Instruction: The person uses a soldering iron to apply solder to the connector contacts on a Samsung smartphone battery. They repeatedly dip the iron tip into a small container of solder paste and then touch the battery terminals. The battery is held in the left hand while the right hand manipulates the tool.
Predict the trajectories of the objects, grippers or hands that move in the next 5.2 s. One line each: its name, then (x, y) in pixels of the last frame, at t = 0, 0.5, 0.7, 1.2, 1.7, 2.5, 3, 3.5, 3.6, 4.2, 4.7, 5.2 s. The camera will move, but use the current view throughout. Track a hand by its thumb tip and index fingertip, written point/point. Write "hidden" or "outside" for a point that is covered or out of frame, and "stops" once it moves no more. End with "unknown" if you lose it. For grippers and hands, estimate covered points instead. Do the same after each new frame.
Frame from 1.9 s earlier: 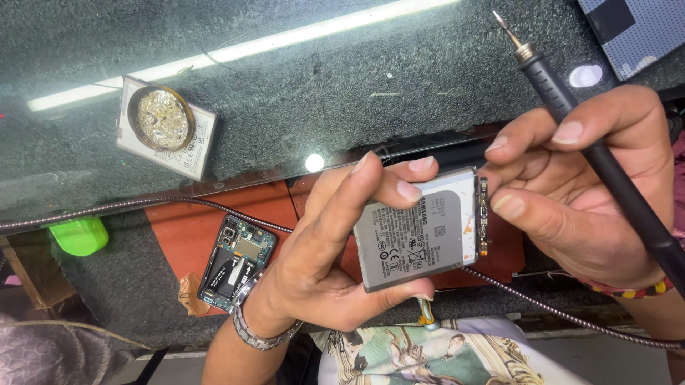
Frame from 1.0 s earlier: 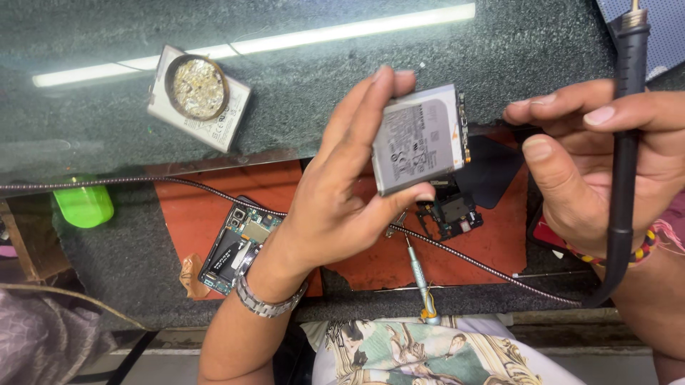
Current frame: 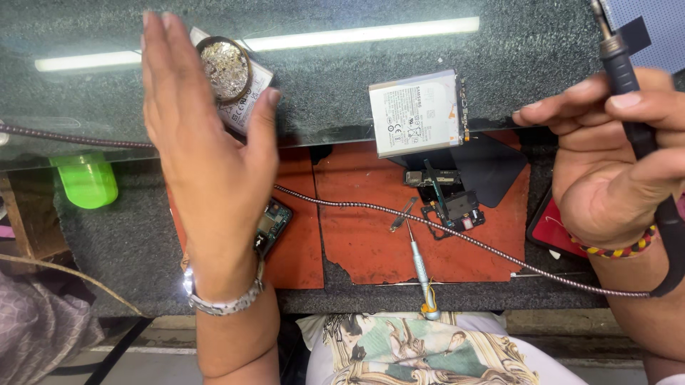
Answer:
black soldering iron: (639, 128) (611, 147) (559, 239) (542, 238) (515, 232) stops
round tin of solder paste: (223, 71) (361, 111) (418, 141) (437, 157) stops
left hand: (275, 96)/(183, 21) (375, 145)/(296, 62) (434, 179)/(376, 86) (449, 203)/(397, 97) (442, 201)/(396, 101) (440, 200)/(394, 99) (441, 200)/(396, 98) (442, 201)/(395, 98) (442, 201)/(396, 99) stops
right hand: (675, 166)/(596, 110) (633, 203)/(600, 149) (523, 229)/(539, 198) (502, 248)/(506, 228) (507, 260)/(481, 236) (501, 252)/(483, 234) (503, 255)/(482, 232) (499, 252)/(480, 234) (504, 256)/(482, 235) (510, 258)/(479, 233) (514, 262)/(483, 237) (518, 262)/(492, 237)

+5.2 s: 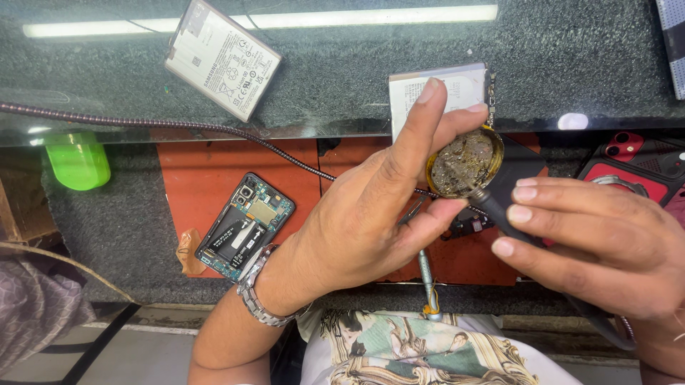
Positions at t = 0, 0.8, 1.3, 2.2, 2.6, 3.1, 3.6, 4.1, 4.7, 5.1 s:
Samsung battery with exposed connector strip: (453, 93) (453, 93) (453, 93) (453, 93) (453, 93) (453, 93) (453, 93) (453, 93) (453, 93) (443, 108)
black soldering iron: (533, 240) (576, 222) (576, 214) (576, 216) (577, 216) (576, 220) (573, 214) (594, 194) (622, 154) (615, 152)
round tin of solder paste: (464, 161) (466, 164) (466, 165) (466, 165) (465, 164) (466, 164) (466, 163) (359, 90) (236, 41) (236, 41)
left hand: (454, 209)/(422, 94) (454, 209)/(423, 97) (456, 211)/(422, 98) (455, 211)/(420, 98) (456, 209)/(421, 96) (456, 211)/(422, 98) (457, 210)/(420, 97) (372, 137)/(259, 32) (409, 163)/(372, 50) (424, 166)/(423, 55)
right hand: (529, 270)/(504, 243) (544, 219)/(560, 205) (549, 217)/(561, 202) (547, 217)/(563, 201) (546, 220)/(561, 206) (541, 224)/(556, 207) (543, 218)/(555, 200) (606, 216)/(623, 192) (615, 179)/(644, 155) (595, 168)/(628, 148)

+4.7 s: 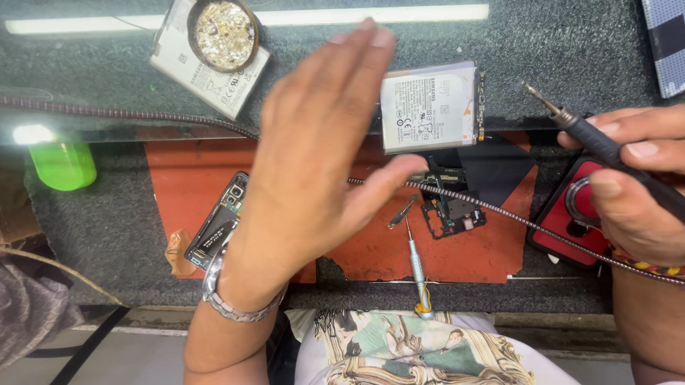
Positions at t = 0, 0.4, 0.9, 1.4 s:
black soldering iron: (610, 152) (603, 150) (608, 135) (618, 134)
left hand: (400, 162)/(362, 48) (415, 165)/(413, 53) (380, 151)/(422, 100) (449, 190)/(422, 146)
right hand: (603, 177)/(631, 153) (584, 166)/(616, 146) (604, 171)/(621, 161) (635, 158)/(673, 146)

